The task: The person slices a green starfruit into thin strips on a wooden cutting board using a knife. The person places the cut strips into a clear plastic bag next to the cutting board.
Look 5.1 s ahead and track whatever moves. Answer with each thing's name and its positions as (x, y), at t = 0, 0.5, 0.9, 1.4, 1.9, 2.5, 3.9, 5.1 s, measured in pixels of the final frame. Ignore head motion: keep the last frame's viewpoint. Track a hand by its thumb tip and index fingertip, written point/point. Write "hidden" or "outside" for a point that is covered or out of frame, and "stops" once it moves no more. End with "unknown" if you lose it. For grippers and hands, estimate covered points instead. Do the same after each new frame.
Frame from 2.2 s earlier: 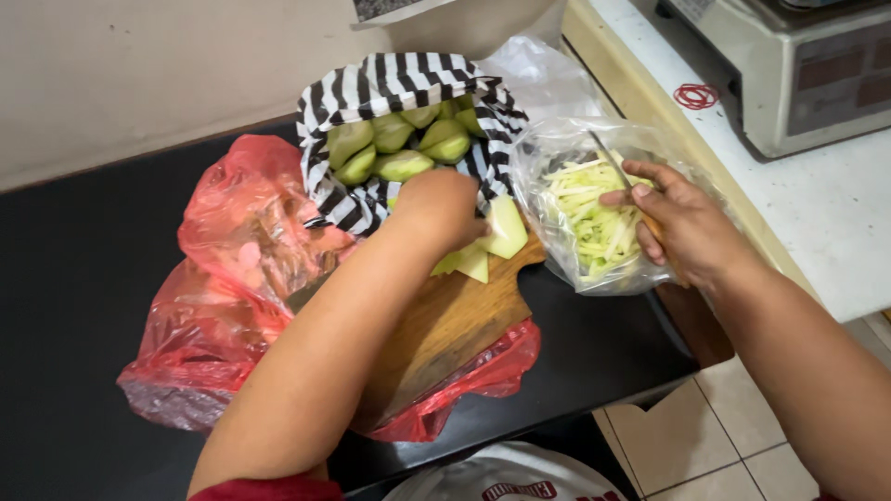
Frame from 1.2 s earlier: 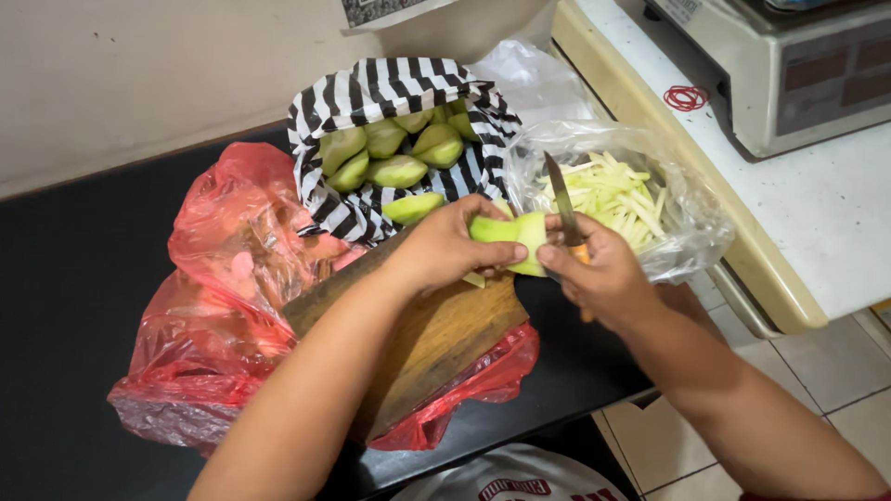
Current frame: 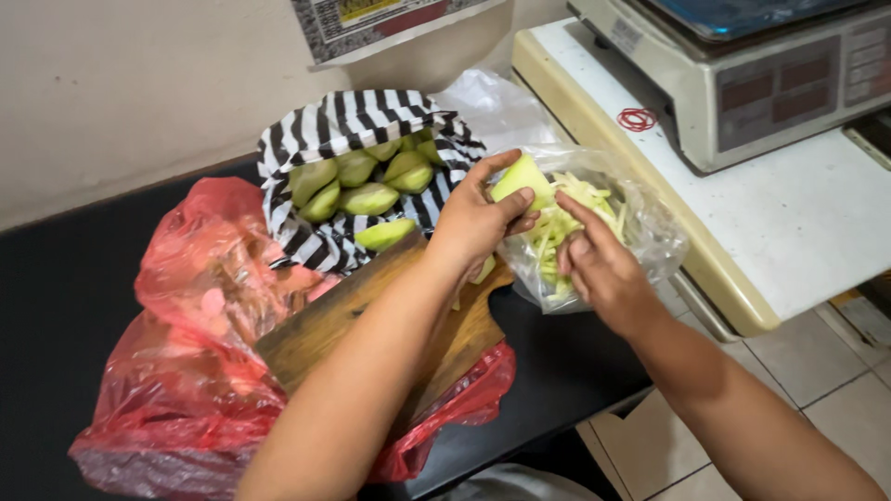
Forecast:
broad green fruit slice: (523, 185) (537, 192) (550, 210) (530, 194) (532, 195) (555, 219) stops
left hand: (530, 193)/(521, 156) (547, 200)/(538, 166) (559, 217)/(558, 188) (540, 197)/(528, 169) (542, 200)/(532, 174) (566, 226)/(563, 201) (557, 219)/(550, 191) (554, 217)/(552, 198)
right hand: (579, 241)/(561, 201) (587, 240)/(574, 201) (582, 225)/(568, 187) (587, 242)/(567, 204) (581, 242)/(564, 204) (582, 227)/(562, 185) (582, 212)/(570, 211) (580, 222)/(561, 185)

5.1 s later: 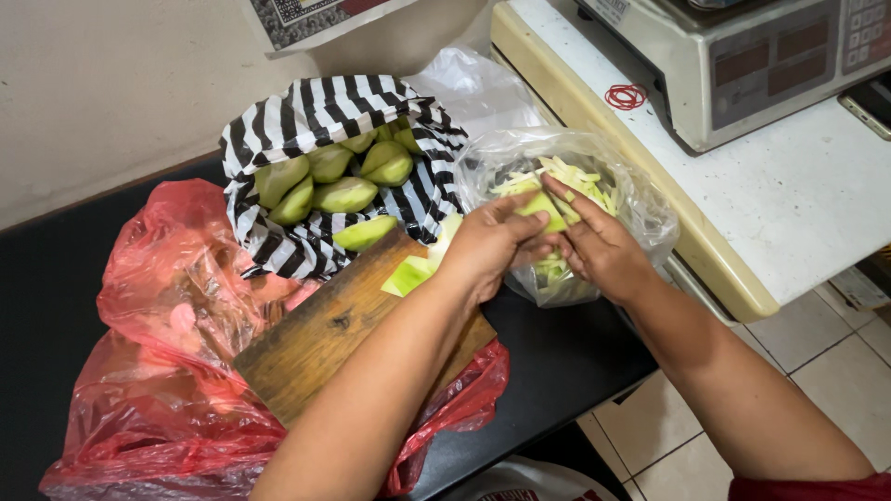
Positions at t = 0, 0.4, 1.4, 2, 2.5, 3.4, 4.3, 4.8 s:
small knife with orange handle: (565, 223) (553, 223) (554, 225) (560, 216) (556, 224) (552, 225) (598, 208) (631, 199)
broad green fruit slice: (540, 212) (509, 187) (511, 192) (533, 209) (522, 199) (518, 195) (526, 192) hidden
left hand: (541, 216)/(539, 194) (511, 193)/(501, 171) (508, 195)/(502, 172) (538, 214)/(532, 191) (522, 200)/(519, 185) (519, 197)/(515, 183) (538, 199)/(535, 178) (557, 226)/(574, 202)
right hand: (569, 221)/(548, 181) (567, 233)/(541, 197) (563, 230)/(539, 197) (570, 222)/(548, 187) (564, 226)/(539, 191) (564, 230)/(539, 196) (602, 197)/(578, 174) (640, 184)/(612, 166)

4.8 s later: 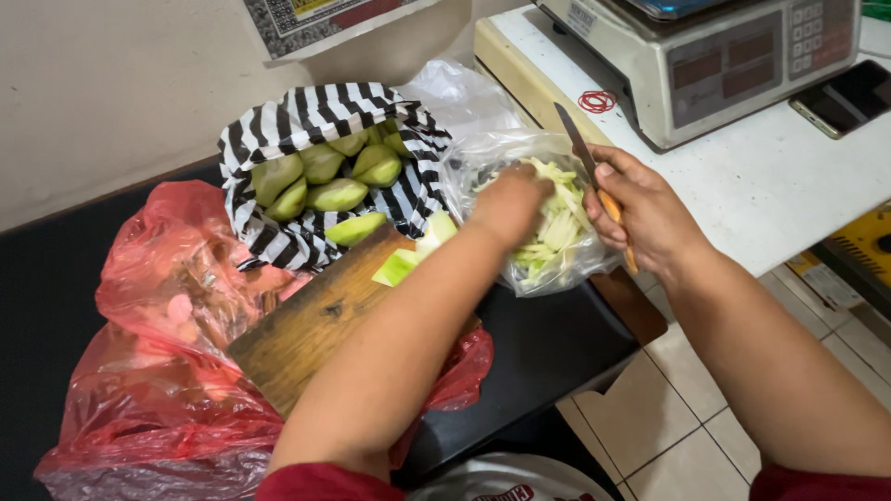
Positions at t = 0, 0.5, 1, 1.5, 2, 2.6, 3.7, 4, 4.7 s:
small knife with orange handle: (596, 185) (609, 190) (537, 208) (552, 219) (521, 232) (561, 194) (545, 196) stops
narrow green fruit slice: (397, 267) (397, 267) (397, 267) (390, 293) (465, 200) (513, 162) (509, 174) (502, 171) (499, 167)
left hand: (533, 218)/(547, 195) (540, 188)/(550, 166) (445, 222)/(448, 202) (398, 323)/(394, 263) (476, 235)/(464, 160) (508, 169)/(508, 132) (508, 182)/(506, 155) (500, 179)/(499, 152) (498, 174)/(494, 151)
right hand: (603, 170)/(578, 156) (616, 176)/(585, 165) (542, 188)/(521, 181) (544, 208)/(528, 192) (536, 223)/(504, 201) (566, 208)/(552, 167) (551, 202)/(532, 171) stops

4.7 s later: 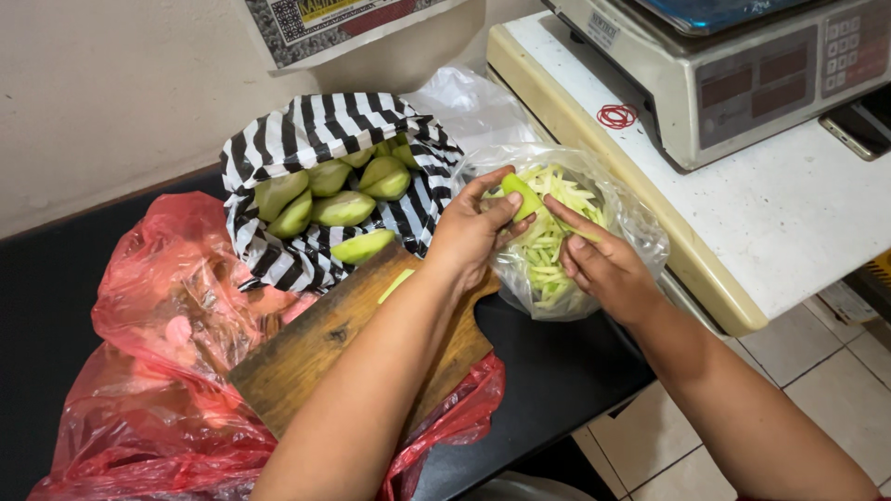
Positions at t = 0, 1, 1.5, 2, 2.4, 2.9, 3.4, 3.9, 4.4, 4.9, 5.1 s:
small knife with orange handle: (561, 225) (557, 228) (565, 228) (557, 227) (563, 226) (571, 228) (551, 243) (561, 239) (577, 232) (557, 233) (558, 236)
narrow green fruit slice: (519, 196) (516, 197) (551, 226) (517, 199) (547, 223) (516, 199) (506, 197) (508, 199) (511, 195) (522, 197) (524, 196)
left hand: (516, 199)/(511, 174) (514, 197)/(510, 173) (545, 225)/(543, 207) (515, 203)/(508, 178) (543, 224)/(543, 202) (514, 196)/(516, 190) (491, 180)/(509, 173) (497, 187)/(507, 179) (520, 199)/(509, 181) (517, 200)/(516, 180) (514, 201)/(517, 182)
right hand: (571, 237)/(549, 203) (574, 249)/(543, 205) (572, 233)/(550, 192) (568, 242)/(543, 207) (568, 229)/(546, 192) (577, 217)/(561, 191) (560, 233)/(541, 204) (570, 226)/(559, 202) (590, 210)/(572, 187) (565, 245)/(546, 206) (565, 247)/(544, 213)

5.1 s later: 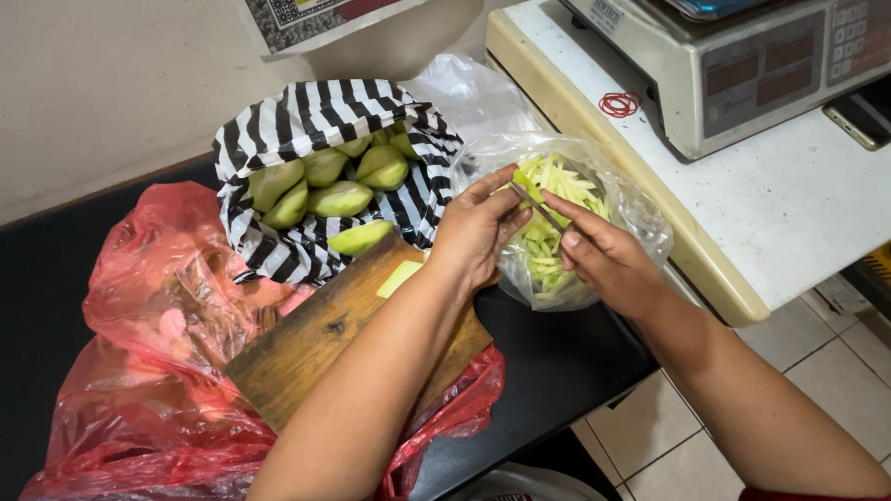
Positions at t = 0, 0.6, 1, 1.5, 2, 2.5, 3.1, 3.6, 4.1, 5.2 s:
narrow green fruit slice: (525, 186) (539, 201) (545, 211) (513, 184) (525, 193) (518, 191) (534, 206) (513, 187) (525, 197) (531, 199)
left hand: (515, 191)/(519, 171) (521, 204)/(525, 185) (532, 211)/(538, 196) (509, 187)/(502, 163) (517, 195)/(516, 175) (511, 191)/(505, 178) (522, 200)/(525, 188) (507, 184)/(501, 176) (517, 194)/(515, 184) (521, 195)/(524, 184)
right hand: (567, 239)/(546, 203) (566, 232)/(544, 200) (560, 223)/(538, 185) (562, 234)/(538, 197) (555, 225)/(535, 184) (561, 229)/(538, 195) (557, 225)/(535, 186) (560, 226)/(536, 195) (559, 219)/(535, 184) (563, 221)/(540, 188)

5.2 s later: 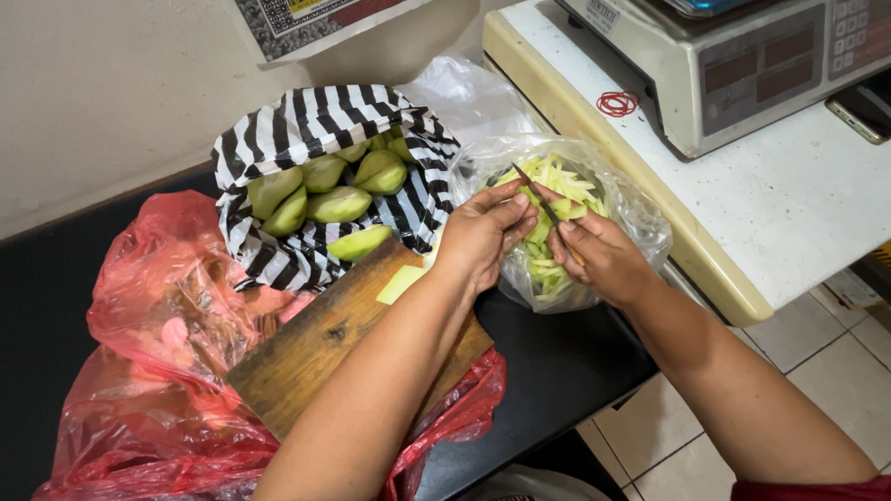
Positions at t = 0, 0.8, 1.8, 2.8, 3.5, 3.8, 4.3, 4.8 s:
small knife with orange handle: (555, 221) (560, 211) (581, 226) (588, 212) (575, 226) (569, 230) (578, 227) (568, 232)
pale green fruit slice: (434, 246) (434, 246) (454, 275) (495, 184) (519, 188) (511, 187) (539, 213) (512, 193)
left hand: (520, 198)/(524, 186) (554, 203)/(548, 195) (463, 282)/(421, 256) (478, 160)/(502, 150) (535, 189)/(508, 164) (528, 188)/(506, 162) (551, 213)/(544, 189) (527, 189)/(510, 171)
right hand: (563, 224)/(539, 190) (568, 210)/(557, 196) (569, 205)/(557, 222) (589, 193)/(562, 186) (582, 238)/(568, 195) (575, 243)/(560, 199) (576, 222)/(567, 177) (575, 247)/(556, 206)

